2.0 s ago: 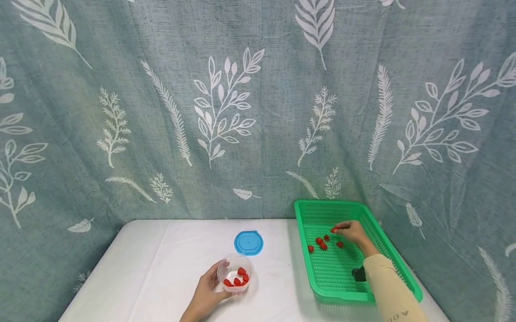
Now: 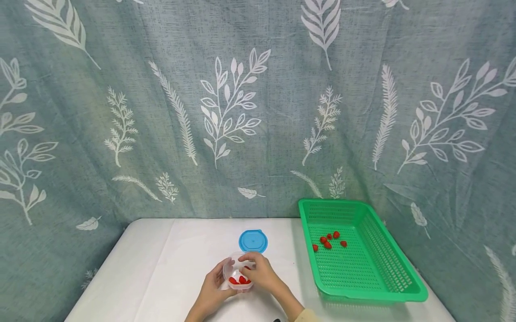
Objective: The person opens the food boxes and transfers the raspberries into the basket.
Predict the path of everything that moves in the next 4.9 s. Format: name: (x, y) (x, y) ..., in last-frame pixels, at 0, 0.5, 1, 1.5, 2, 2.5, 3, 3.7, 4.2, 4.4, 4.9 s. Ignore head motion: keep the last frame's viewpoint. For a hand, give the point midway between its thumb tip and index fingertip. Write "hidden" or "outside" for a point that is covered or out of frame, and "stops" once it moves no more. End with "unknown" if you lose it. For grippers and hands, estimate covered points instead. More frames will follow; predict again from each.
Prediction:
red raspberry: (232, 280) (233, 276) (235, 274) (234, 273) (233, 273) (233, 273) (233, 269) (233, 262) (244, 262) (246, 262) (252, 266)
right hand: (246, 262) (242, 274) (244, 273) (245, 272) (241, 272) (241, 273) (241, 273) (242, 261) (251, 260) (253, 261) (256, 264)

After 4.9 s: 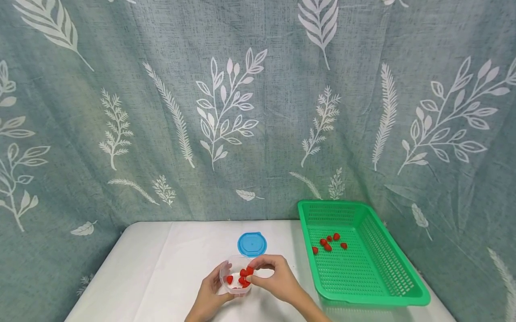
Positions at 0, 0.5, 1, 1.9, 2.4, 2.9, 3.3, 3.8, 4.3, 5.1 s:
red raspberry: (250, 270) (260, 252) (291, 228) (321, 209) (323, 216) (323, 224) (310, 237) stops
right hand: (254, 268) (265, 252) (296, 228) (324, 208) (326, 215) (327, 222) (324, 217) (301, 211) (268, 237) (241, 266)

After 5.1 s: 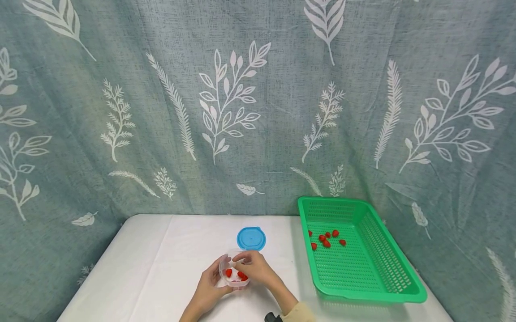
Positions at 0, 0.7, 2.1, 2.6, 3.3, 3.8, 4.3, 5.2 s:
red raspberry: (229, 273) (230, 271) (237, 260) (245, 254) (267, 239) (301, 219) (328, 205) (339, 220)
right hand: (240, 260) (239, 266) (245, 257) (251, 250) (271, 236) (305, 219) (331, 204) (342, 219)

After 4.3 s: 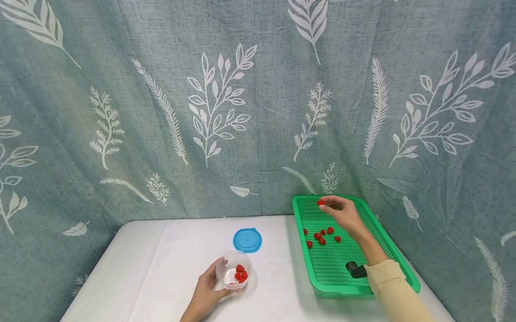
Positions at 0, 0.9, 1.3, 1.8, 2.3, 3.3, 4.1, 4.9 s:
red raspberry: (321, 203) (332, 217) (337, 222) (337, 226) stops
right hand: (324, 202) (336, 216) (341, 221) (343, 221) (325, 195) (245, 258) (243, 264) (243, 268)

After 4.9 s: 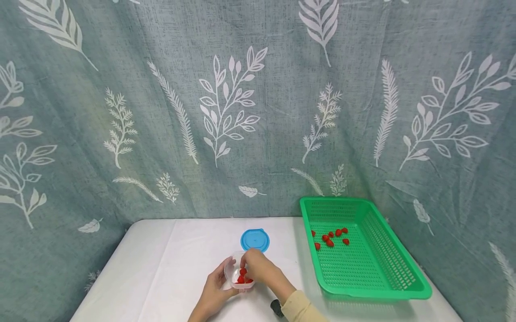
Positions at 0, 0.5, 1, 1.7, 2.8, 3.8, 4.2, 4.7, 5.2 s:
red raspberry: (243, 271) (241, 265) (248, 249) (301, 214) (340, 203) (331, 215) (328, 221) (327, 225) (326, 232)
right hand: (251, 269) (247, 265) (252, 247) (304, 214) (341, 201) (333, 213) (331, 220) (330, 224) (326, 203)

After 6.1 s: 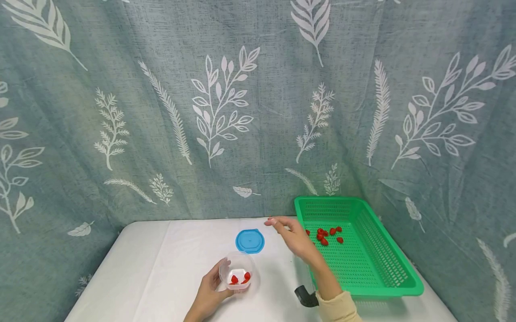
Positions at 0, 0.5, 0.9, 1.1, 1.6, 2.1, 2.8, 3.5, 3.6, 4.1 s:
red raspberry: (235, 279) (235, 279) (235, 279) (235, 279) (237, 273) (234, 270) (245, 254) (274, 238) (284, 233) (323, 212)
right hand: (273, 221) (250, 257) (241, 265) (239, 271) (242, 273) (240, 269) (248, 250) (278, 236) (288, 231) (325, 210)

